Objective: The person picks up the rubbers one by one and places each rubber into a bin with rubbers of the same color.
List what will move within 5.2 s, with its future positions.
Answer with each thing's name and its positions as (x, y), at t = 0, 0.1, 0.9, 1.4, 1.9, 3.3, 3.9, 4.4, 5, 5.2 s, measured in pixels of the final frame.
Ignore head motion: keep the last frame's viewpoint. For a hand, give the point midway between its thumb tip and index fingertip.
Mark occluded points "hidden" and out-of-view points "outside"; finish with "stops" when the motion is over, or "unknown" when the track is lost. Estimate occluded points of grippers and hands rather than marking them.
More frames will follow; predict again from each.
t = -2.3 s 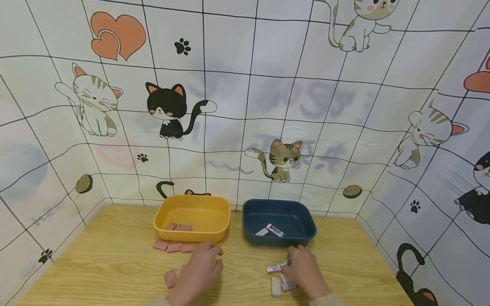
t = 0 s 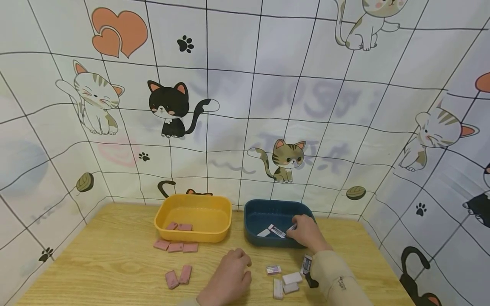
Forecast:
left hand: (254, 271) (254, 271) (250, 271) (238, 269) (226, 268) (193, 281) (192, 278) (201, 259) (210, 234) (211, 231)
right hand: (295, 228) (294, 229) (293, 225) (283, 227) (272, 235) (247, 259) (240, 265) (239, 265) (235, 261) (233, 258)

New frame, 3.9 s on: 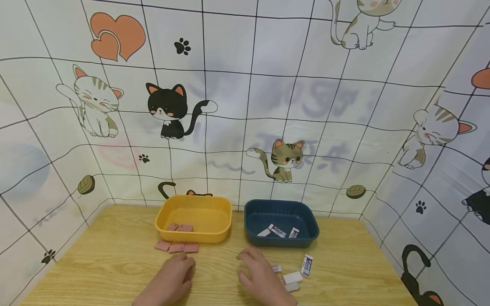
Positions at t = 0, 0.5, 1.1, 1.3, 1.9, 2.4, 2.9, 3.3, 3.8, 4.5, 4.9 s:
left hand: (192, 279) (200, 259) (209, 234) (210, 231) (210, 225) (212, 224) (207, 227) (211, 235) (218, 243) (230, 257) (238, 262)
right hand: (240, 265) (238, 265) (234, 261) (233, 258) (234, 257) (235, 257) (247, 256) (257, 258) (266, 265) (272, 272) (271, 274)

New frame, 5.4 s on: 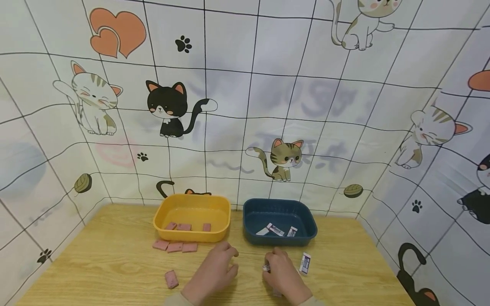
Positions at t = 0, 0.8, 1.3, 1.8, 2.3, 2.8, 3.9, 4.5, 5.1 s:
white rubber with purple sleeve: (267, 267) (262, 247) (262, 229) stops
left hand: (240, 262) (240, 262) (243, 263) (243, 263) (240, 264) (230, 265) (201, 271) (187, 284) (179, 287)
right hand: (270, 271) (262, 249) (260, 228) (257, 223) (256, 222) (261, 227) (256, 247) (250, 253) (247, 257)

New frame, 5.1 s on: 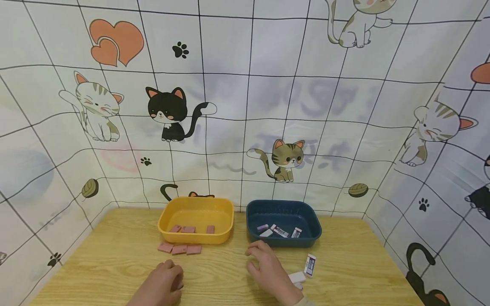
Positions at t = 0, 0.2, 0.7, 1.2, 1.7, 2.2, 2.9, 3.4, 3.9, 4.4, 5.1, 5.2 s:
pink rubber: hidden hidden hidden (186, 251) (196, 232) (202, 223) (201, 229) stops
left hand: (183, 289) (184, 286) (188, 273) (192, 256) (201, 233) (210, 224) (211, 225) (202, 224) (206, 229) (214, 238) (231, 255) (232, 257)
right hand: (250, 259) (249, 261) (247, 263) (245, 263) (242, 263) (241, 264) (238, 264) (241, 262) (249, 259) (261, 258) (279, 268) (280, 271)

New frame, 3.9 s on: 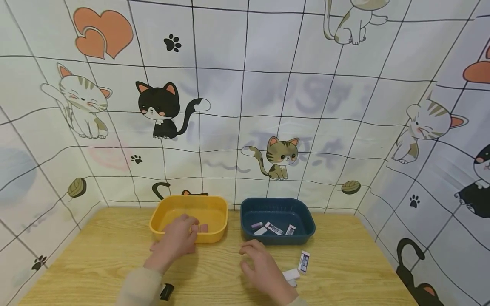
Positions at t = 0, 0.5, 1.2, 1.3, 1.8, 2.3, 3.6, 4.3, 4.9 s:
plain white rubber: (276, 287) (276, 287) (276, 287) (276, 287) (276, 284) (275, 283) (278, 238) (281, 223) (281, 224)
left hand: (200, 228) (208, 237) (225, 254) (227, 256) (236, 262) (244, 267) (256, 266) (262, 263) (265, 264)
right hand: (243, 258) (256, 256) (274, 266) (275, 269) (273, 287) (274, 287) (281, 237) (283, 223) (286, 214)

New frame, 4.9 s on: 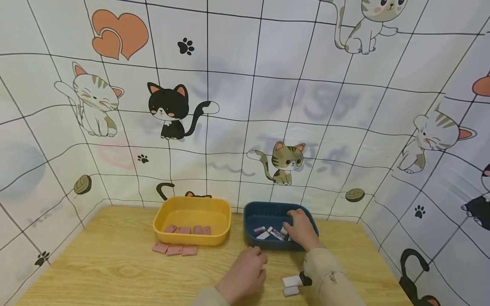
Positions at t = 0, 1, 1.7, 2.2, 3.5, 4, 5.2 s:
pink rubber: (190, 251) (190, 251) hidden hidden hidden hidden (206, 244)
left hand: (268, 269) (230, 263) (207, 257) (201, 256) (198, 262) (202, 265) (211, 248)
right hand: (290, 219) (280, 236) (273, 243) (267, 252) (254, 263) (250, 267) (246, 266)

